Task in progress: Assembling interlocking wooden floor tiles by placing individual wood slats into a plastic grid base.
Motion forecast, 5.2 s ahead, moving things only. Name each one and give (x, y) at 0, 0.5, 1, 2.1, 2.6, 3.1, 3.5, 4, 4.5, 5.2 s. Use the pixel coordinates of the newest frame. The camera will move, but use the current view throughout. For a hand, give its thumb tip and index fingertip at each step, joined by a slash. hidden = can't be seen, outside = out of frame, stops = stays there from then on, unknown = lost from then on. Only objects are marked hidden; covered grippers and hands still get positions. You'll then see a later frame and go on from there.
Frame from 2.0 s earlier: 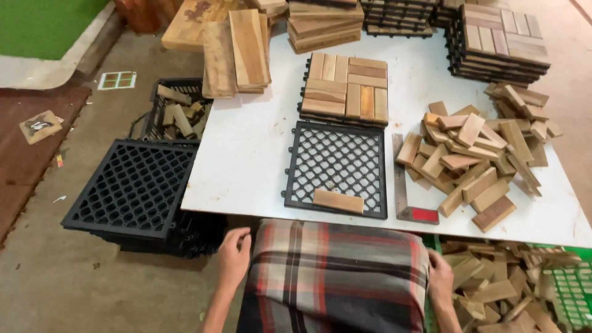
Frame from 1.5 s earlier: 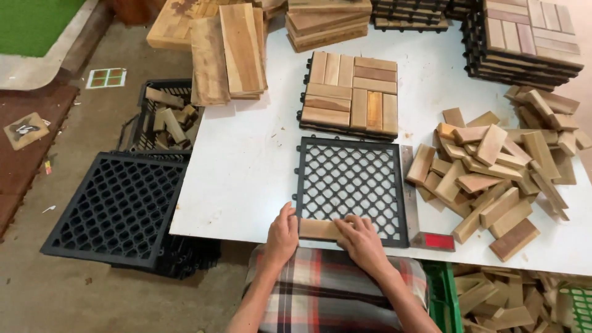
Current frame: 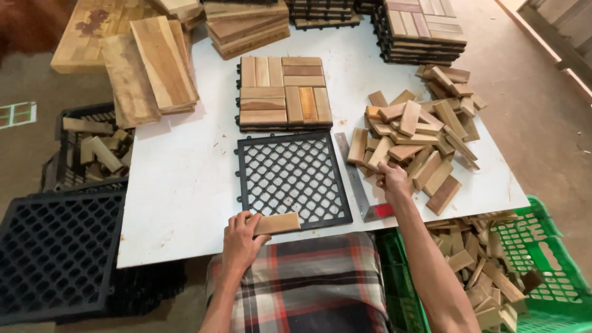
tan wooden slat: (379, 154) (269, 205) stops
two-tone wooden slat: (357, 146) (357, 146) (357, 146) (357, 146) (345, 152) (267, 188) (262, 192) stops
left hand: (268, 237)/(260, 219) (269, 234)/(240, 205) (274, 235)/(249, 207) (281, 234)/(263, 201) (280, 236)/(262, 204) (280, 235)/(248, 198) (280, 232)/(247, 196) (252, 193)/(242, 185) (243, 202)/(243, 194) (273, 243)/(244, 209)
right hand: (379, 164)/(382, 165) (290, 210)/(288, 194) (282, 241)/(283, 198) (338, 162)/(344, 153) (352, 164)/(355, 150) (279, 201)/(281, 196) (274, 195)/(275, 190) (279, 193)/(284, 183) (286, 191)/(283, 181) (280, 249)/(296, 202)

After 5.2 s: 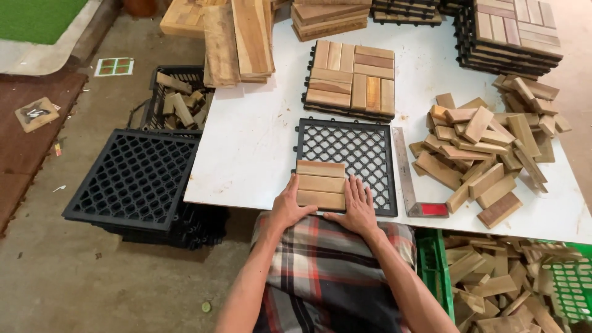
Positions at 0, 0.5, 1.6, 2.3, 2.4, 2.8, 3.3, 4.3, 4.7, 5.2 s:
pale wooden slat: (460, 195) (460, 195) (460, 195) (460, 195) (460, 195) (460, 195) (407, 185) (358, 197) stops
left hand: (319, 210)/(297, 175) (323, 210)/(305, 166) (311, 203)/(291, 161) (311, 205)/(289, 164) (309, 205)/(288, 163) (310, 202)/(289, 161) (320, 193)/(308, 169) (343, 190)/(341, 179) (335, 185)/(340, 179) (336, 197)/(338, 187)
right hand: (322, 219)/(346, 180) (321, 217)/(344, 173) (314, 208)/(339, 168) (337, 206)/(337, 191) (340, 204)/(340, 189) (444, 189)/(476, 189) (399, 202)/(412, 187) (376, 208)/(383, 190) (375, 208)/(376, 190) (378, 212)/(376, 192)

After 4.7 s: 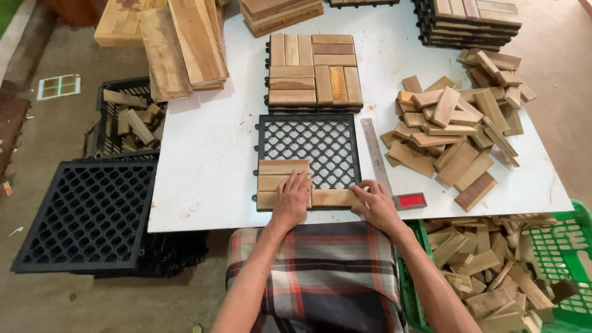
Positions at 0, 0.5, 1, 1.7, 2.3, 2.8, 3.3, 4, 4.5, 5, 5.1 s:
light brown wooden slat: (412, 159) (412, 159) (412, 159) (409, 157) (337, 191) (335, 184) (332, 184) (337, 184) stops
left hand: (309, 191)/(314, 183) (312, 203)/(312, 191) (310, 204)/(309, 193) (311, 203)/(311, 194) (318, 189)/(312, 187) (308, 191)/(311, 179) (311, 198)/(312, 183) (323, 210)/(314, 186) (322, 214)/(314, 187) (309, 215)/(309, 187) (309, 215)/(309, 187)
right hand: (354, 208)/(352, 189) (357, 212)/(353, 191) (359, 205)/(361, 183) (417, 172)/(419, 163) (356, 184)/(352, 182) (333, 198)/(342, 172) (327, 217)/(329, 177) (347, 213)/(354, 175) (351, 210)/(361, 180) (434, 137)/(427, 157) (426, 138)/(418, 147)

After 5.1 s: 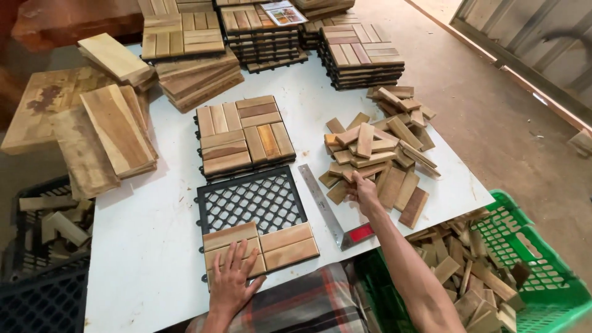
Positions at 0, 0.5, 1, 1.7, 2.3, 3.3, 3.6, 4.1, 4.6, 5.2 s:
reddish wooden slat: (364, 171) (283, 254) (273, 285) (232, 296) hidden (66, 222) stops
blond wooden slat: (375, 158) (375, 158) (375, 158) hidden hidden (373, 160) (373, 161) (279, 235) (270, 229) (277, 219)
left hand: (265, 277)/(257, 248) (251, 269)/(263, 263) (231, 306)/(242, 298) (223, 318)/(222, 314) (213, 292)/(215, 285) (290, 270)/(282, 241) (290, 271)/(283, 242) (269, 238)/(266, 231) (236, 233)/(242, 226) (247, 233)/(253, 223)
right hand: (354, 172)/(350, 182) (299, 277)/(304, 264) (298, 303)/(299, 278) (243, 321)/(223, 310) (223, 274)/(220, 265) (366, 183)/(357, 168) (353, 177)/(357, 167) (284, 248)/(273, 227) (279, 246)/(277, 215) (294, 221)/(300, 203)

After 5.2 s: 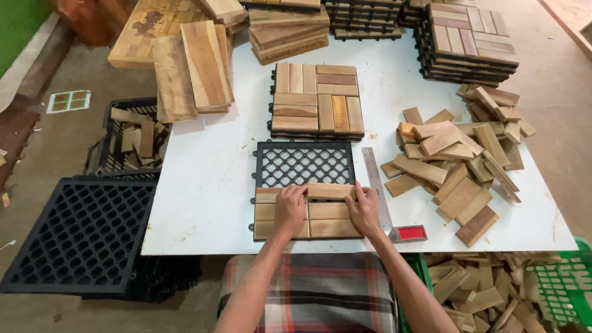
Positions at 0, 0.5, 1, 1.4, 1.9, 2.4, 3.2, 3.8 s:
smooth tan wooden slat: (450, 182) (450, 182) (450, 182) (450, 182) (450, 182) (453, 190) (446, 202) (431, 207)
olive-tan wooden slat: (459, 198) (459, 198) (459, 198) (459, 198) (459, 198) (469, 203) (451, 206) (438, 204)
dark brown wooden slat: (476, 226) (476, 226) (476, 226) (476, 226) (476, 226) (473, 220) (455, 204) (463, 209)
yellowish wooden slat: (474, 206) (474, 206) (474, 206) (474, 206) (474, 206) (471, 207) (468, 210) (450, 209)
left hand: (302, 195)/(308, 188) (303, 202)/(308, 195) (306, 207)/(311, 204) (306, 207)/(310, 189) (418, 219)/(425, 206) (450, 214)/(442, 191) (477, 205)/(445, 212) (456, 194)/(442, 211)
right hand: (347, 198)/(357, 183) (362, 198)/(357, 188) (359, 198)/(360, 190) (348, 197)/(354, 184) (457, 209)/(490, 215) (456, 218)/(493, 216) (482, 193)/(482, 194) (467, 204)/(462, 199)

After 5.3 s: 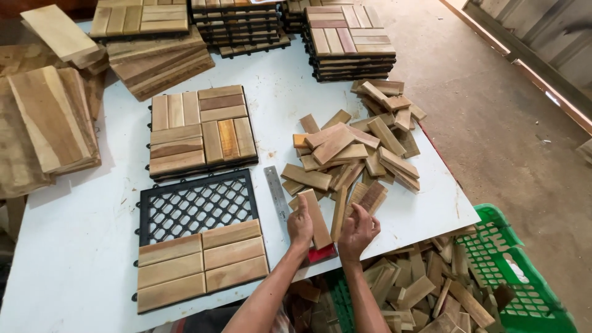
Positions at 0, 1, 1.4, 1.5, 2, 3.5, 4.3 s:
smooth tan wooden slat: (314, 219) (230, 240) (170, 278) (172, 275) (166, 235) stops
left hand: (303, 197)/(316, 215) (171, 250)/(169, 248) (110, 273)/(138, 279) (124, 281)/(134, 278) (123, 247)/(131, 240) (153, 245)/(132, 239) (288, 255)/(281, 239)
right hand: (346, 218)/(349, 209) (252, 225)/(246, 232) (203, 246)/(201, 258) (198, 248)/(196, 254) (185, 230)/(200, 216) (203, 242)/(203, 226) (320, 231)/(342, 220)

